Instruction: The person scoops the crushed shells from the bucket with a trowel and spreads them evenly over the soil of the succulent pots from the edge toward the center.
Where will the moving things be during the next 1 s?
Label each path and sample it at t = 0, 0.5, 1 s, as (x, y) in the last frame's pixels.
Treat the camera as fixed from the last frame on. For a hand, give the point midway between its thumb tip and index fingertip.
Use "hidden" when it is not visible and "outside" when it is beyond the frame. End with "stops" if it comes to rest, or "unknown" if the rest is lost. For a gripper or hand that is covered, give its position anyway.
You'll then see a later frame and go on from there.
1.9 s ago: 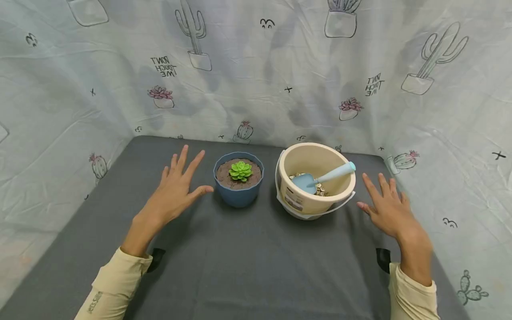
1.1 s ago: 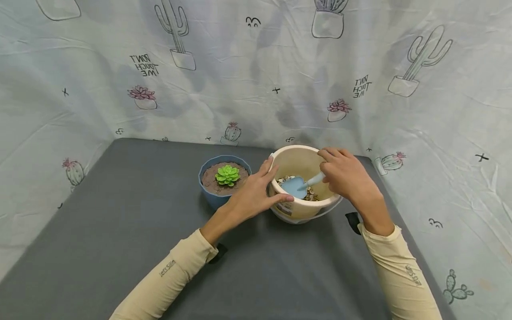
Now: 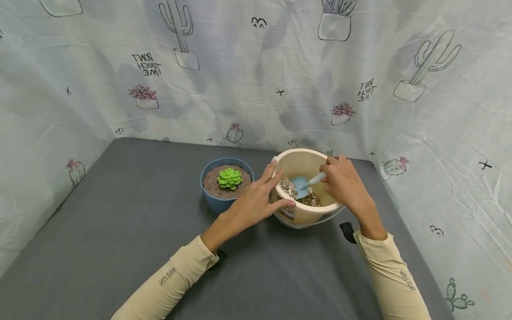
light blue plastic trowel: (308, 183) (312, 177) (329, 173)
right hand: (321, 177) (331, 172) (352, 173)

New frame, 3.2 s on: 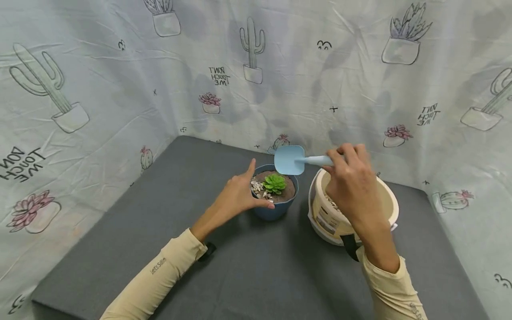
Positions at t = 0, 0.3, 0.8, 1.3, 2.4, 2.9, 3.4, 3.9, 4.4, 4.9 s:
light blue plastic trowel: (305, 160) (367, 173) (369, 194) (359, 202) (370, 192) (386, 192) (340, 177) (288, 174) (283, 167) (283, 164)
left hand: (262, 182) (271, 188) (327, 193) (332, 197) (332, 196) (330, 197) (284, 181) (261, 179) stops
right hand: (327, 160) (393, 175) (390, 193) (372, 200) (395, 193) (416, 194) (366, 177) (306, 170) (296, 165) (295, 160)

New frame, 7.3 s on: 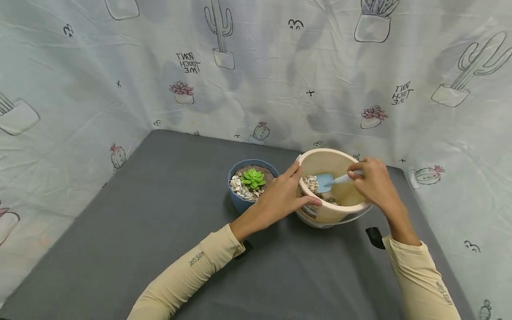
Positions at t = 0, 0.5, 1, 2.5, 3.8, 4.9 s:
light blue plastic trowel: (334, 181) (342, 174) (349, 168) (261, 160) (360, 168) (337, 186)
left hand: (312, 183) (310, 183) (301, 182) (239, 177) (265, 181) (314, 187)
right hand: (348, 173) (368, 169) (380, 166) (270, 149) (373, 167) (351, 182)

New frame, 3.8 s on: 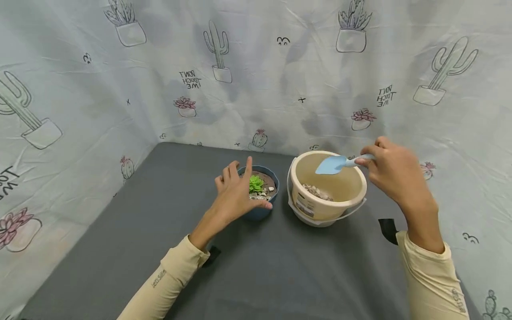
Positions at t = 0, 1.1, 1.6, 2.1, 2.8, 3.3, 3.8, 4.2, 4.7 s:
light blue plastic trowel: (346, 163) (329, 182) (325, 179) (339, 174) (342, 171) (284, 175) (260, 167) (261, 165) (304, 160)
left hand: (262, 180) (307, 184) (307, 184) (304, 184) (244, 171) (237, 182) (237, 183) (238, 183) (245, 187)
right hand: (357, 161) (342, 178) (340, 168) (364, 166) (375, 164) (306, 164) (266, 154) (270, 152) (324, 147)

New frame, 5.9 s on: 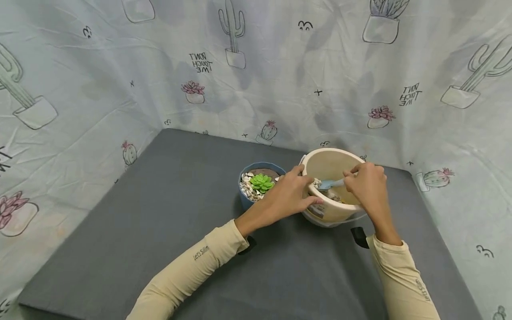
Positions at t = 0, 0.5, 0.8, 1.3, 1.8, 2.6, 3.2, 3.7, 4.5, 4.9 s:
light blue plastic trowel: (334, 183) (346, 178) (353, 179) (354, 175) (288, 169) (300, 157) (355, 176) (342, 182) (336, 178) (348, 176)
left hand: (317, 192) (318, 191) (316, 188) (272, 167) (249, 178) (249, 177) (279, 173) (318, 190) stops
right hand: (345, 175) (367, 171) (382, 174) (385, 174) (310, 159) (322, 150) (369, 167) (348, 173) (358, 167) (376, 170)

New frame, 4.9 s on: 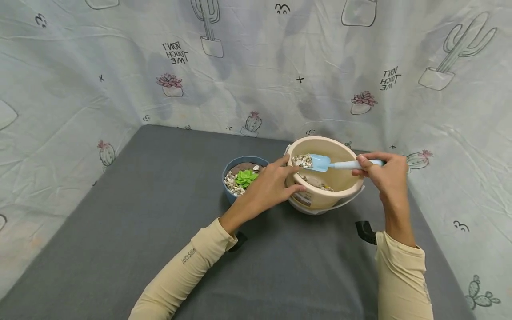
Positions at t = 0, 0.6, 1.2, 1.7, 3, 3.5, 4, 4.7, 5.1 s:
light blue plastic trowel: (331, 164) (342, 160) (263, 160) (251, 154) (338, 164) (317, 167) (321, 166) (347, 161) (330, 152)
left hand: (303, 179) (287, 172) (235, 169) (235, 169) (259, 172) (305, 179) (305, 179) (293, 171) (242, 169)
right hand: (359, 157) (374, 151) (282, 145) (261, 135) (343, 147) (322, 158) (341, 151) (377, 149) (363, 137)

